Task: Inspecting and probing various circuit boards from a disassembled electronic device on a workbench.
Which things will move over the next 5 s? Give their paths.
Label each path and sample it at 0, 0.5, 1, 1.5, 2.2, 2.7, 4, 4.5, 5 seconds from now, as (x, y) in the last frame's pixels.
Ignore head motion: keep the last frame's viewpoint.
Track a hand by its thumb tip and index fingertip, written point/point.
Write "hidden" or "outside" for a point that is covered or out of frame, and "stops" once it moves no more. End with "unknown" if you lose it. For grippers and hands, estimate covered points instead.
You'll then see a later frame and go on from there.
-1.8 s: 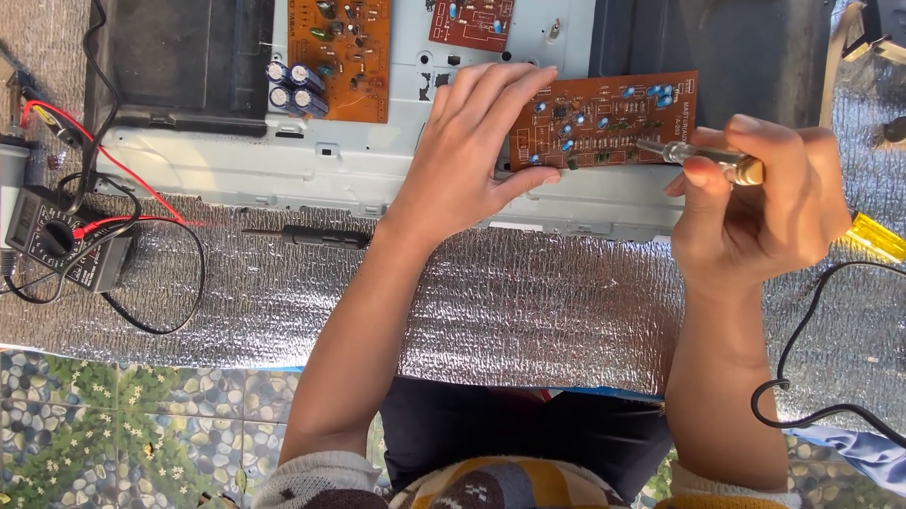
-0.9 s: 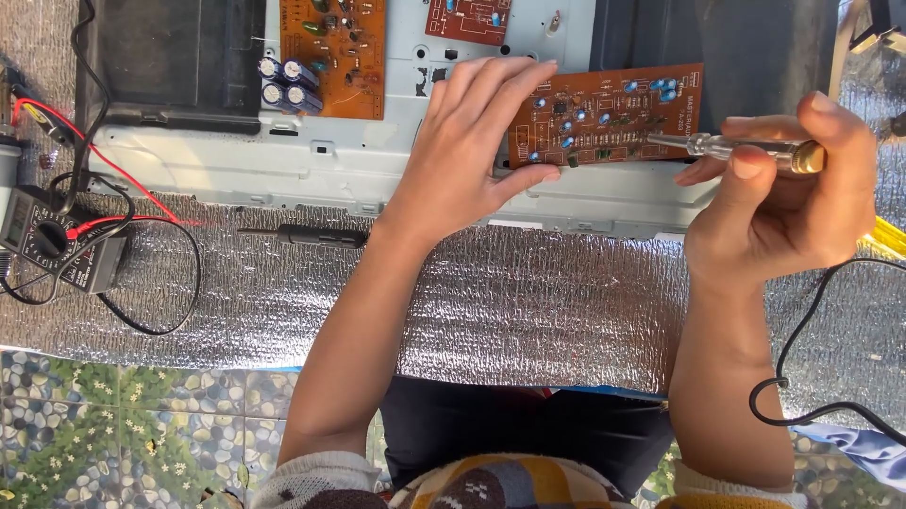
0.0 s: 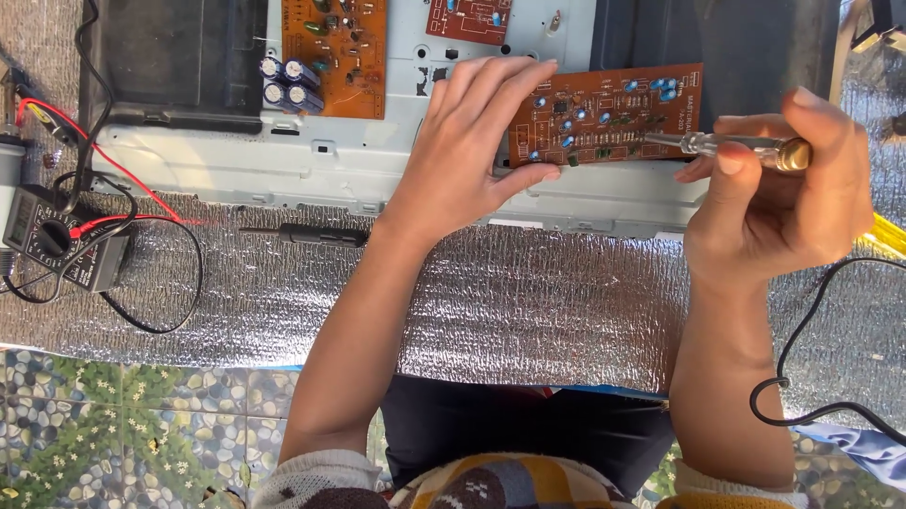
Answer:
clear tester screwdriver with brass cap: (722, 147) (726, 147) (726, 147) (743, 149) (728, 145) (723, 148) (722, 146) (716, 152) (733, 148)
right hand: (740, 148)/(780, 102) (753, 150)/(780, 106) (753, 151)/(787, 102) (780, 152)/(822, 103) (762, 149)/(794, 95) (750, 147)/(785, 111) (746, 139)/(777, 117) (734, 151)/(770, 122) (766, 151)/(811, 111)

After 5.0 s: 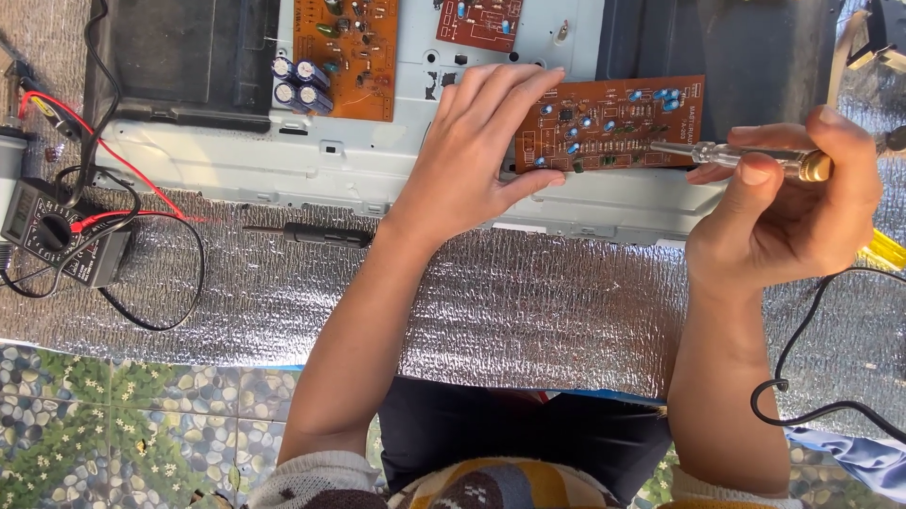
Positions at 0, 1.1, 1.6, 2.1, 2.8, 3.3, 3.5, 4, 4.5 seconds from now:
clear tester screwdriver with brass cap: (738, 157) (744, 161) (737, 154) (765, 155) (769, 156) (754, 154) (764, 156) (758, 154) (756, 149)
right hand: (770, 161)/(813, 123) (775, 161)/(817, 130) (770, 154)/(809, 119) (800, 161)/(851, 125) (803, 161)/(852, 124) (793, 157)/(829, 117) (803, 162)/(846, 116) (807, 154)/(845, 110) (804, 144)/(834, 109)

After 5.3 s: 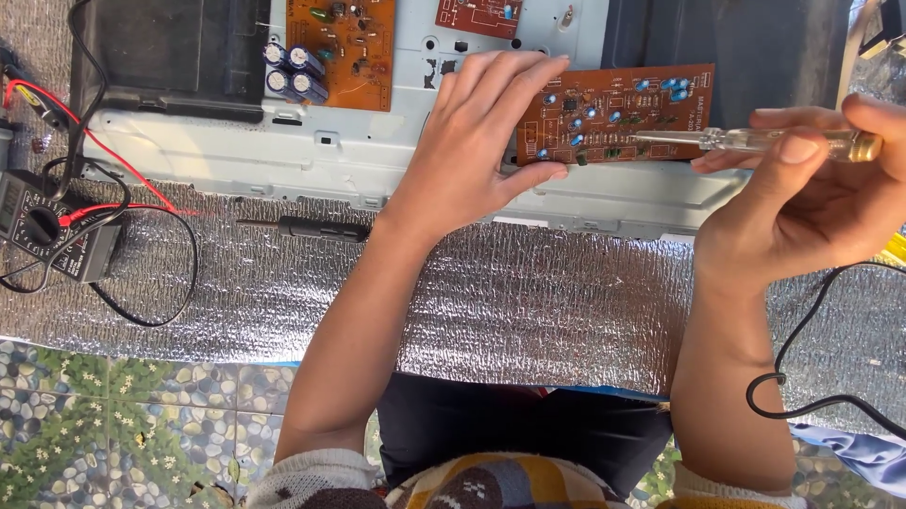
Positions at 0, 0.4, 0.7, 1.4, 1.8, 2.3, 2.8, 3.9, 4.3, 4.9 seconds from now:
clear tester screwdriver with brass cap: (753, 140) (789, 135) (785, 136) (775, 127) (757, 134) (762, 137) (753, 128) (763, 126) (770, 134) (771, 133)
right hand: (814, 137)/(851, 108) (858, 127)/(888, 99) (842, 135)/(887, 107) (813, 134)/(865, 111) (795, 145)/(836, 117) (800, 146)/(845, 133) (796, 143)/(837, 88) (808, 136)/(857, 84) (811, 142)/(853, 103) (825, 142)/(866, 96)

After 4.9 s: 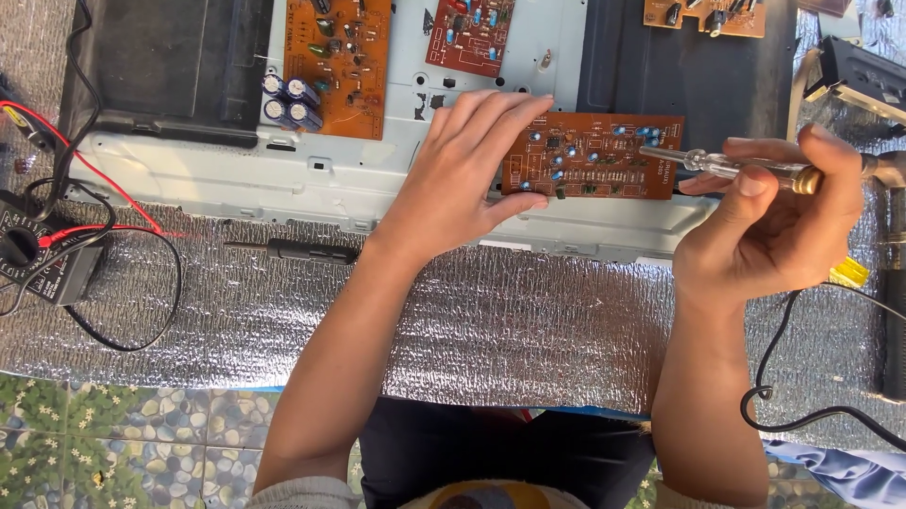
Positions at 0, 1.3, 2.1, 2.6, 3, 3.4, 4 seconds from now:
clear tester screwdriver with brass cap: (728, 165) (730, 160) (730, 160) (680, 178) (674, 180) (664, 177) (664, 188)
right hand: (772, 174)/(803, 136) (777, 166)/(790, 145) (781, 166)/(792, 140) (710, 187)/(730, 173) (698, 192)/(714, 176) (690, 199)/(704, 165) (683, 202)/(702, 180)

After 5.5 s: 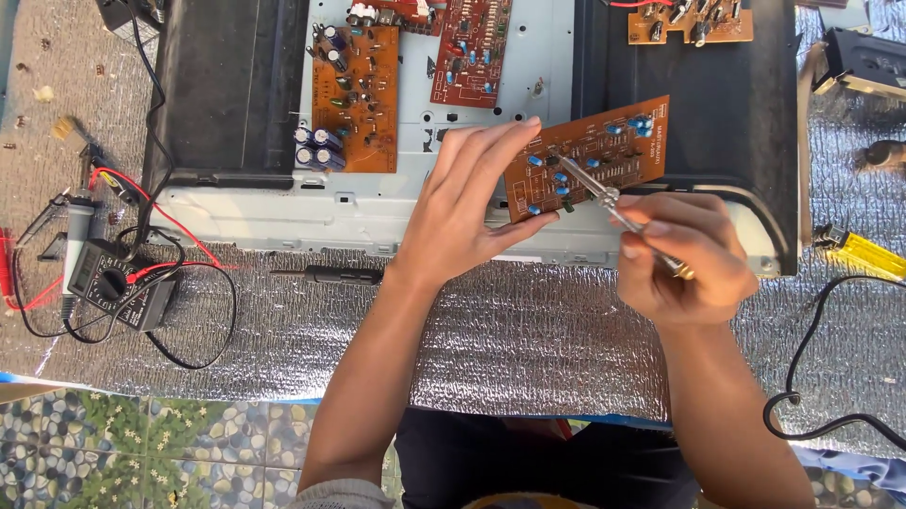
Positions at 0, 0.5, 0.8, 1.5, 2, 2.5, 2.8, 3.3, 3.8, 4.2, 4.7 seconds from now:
brown circuit board with small blue capacitors: (586, 158) (580, 153) (580, 155) (603, 172) (609, 234) (589, 232) (592, 233) (598, 238) (604, 237) (597, 237) (593, 240)
clear tester screwdriver with brass cap: (620, 212) (568, 226) (558, 231) (743, 160) (717, 153) (680, 150) (677, 152) (665, 153) (679, 148) (668, 149) (669, 142)
left hand: (563, 210)/(535, 129) (559, 207)/(529, 124) (555, 205)/(531, 126) (563, 229)/(540, 129) (562, 268)/(576, 160) (548, 262)/(571, 150) (551, 262)/(574, 149) (552, 266)/(585, 162) (554, 264)/(586, 164) (553, 266)/(581, 162) (550, 266)/(585, 170)
right hand: (632, 239)/(647, 234) (553, 246)/(551, 252) (532, 256)/(537, 256) (767, 143)/(808, 139) (738, 114)/(788, 89) (693, 114)/(738, 86) (692, 112)/(734, 86) (673, 107)/(711, 88) (702, 100)/(732, 77) (674, 112)/(724, 74) (644, 131)/(725, 86)

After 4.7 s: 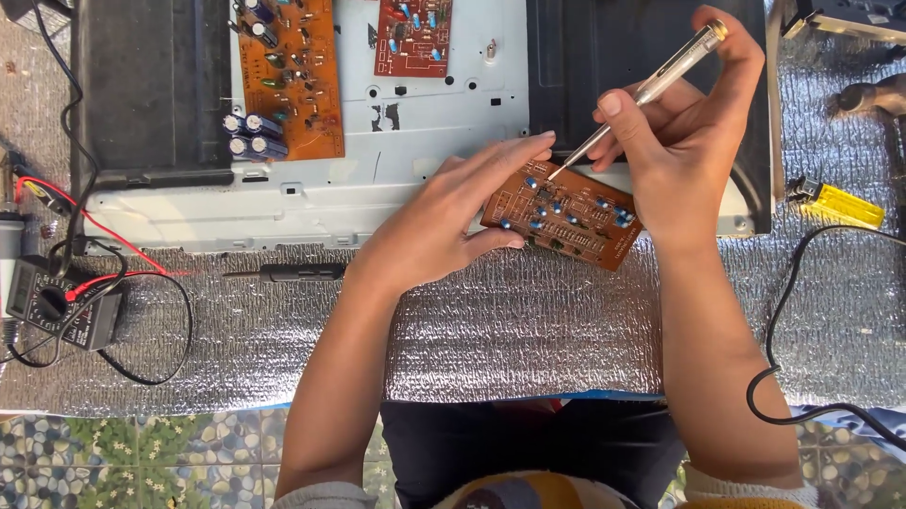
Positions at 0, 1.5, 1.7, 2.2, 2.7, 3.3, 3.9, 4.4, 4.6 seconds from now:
brown circuit board with small blue capacitors: (563, 215) (542, 177) (554, 175) (571, 146) (554, 159) (555, 162) (562, 156) stops
clear tester screwdriver with brass cap: (637, 102) (584, 136) (583, 127) (701, 146) (638, 148) (614, 132) (601, 92) (587, 115) (590, 82)
left hand: (521, 247)/(548, 140) (507, 199)/(495, 137) (521, 213)/(505, 136) (484, 150)/(488, 146) (483, 153)/(492, 153) (486, 155)/(497, 151) (484, 153)/(492, 157) stops
right hand: (609, 91)/(693, 32) (565, 155)/(594, 118) (567, 155)/(593, 115) (646, 155)/(683, 147) (598, 144)/(639, 125) (562, 135)/(592, 124) (561, 100)/(589, 86) (546, 114)/(574, 113) (549, 92)/(580, 80)

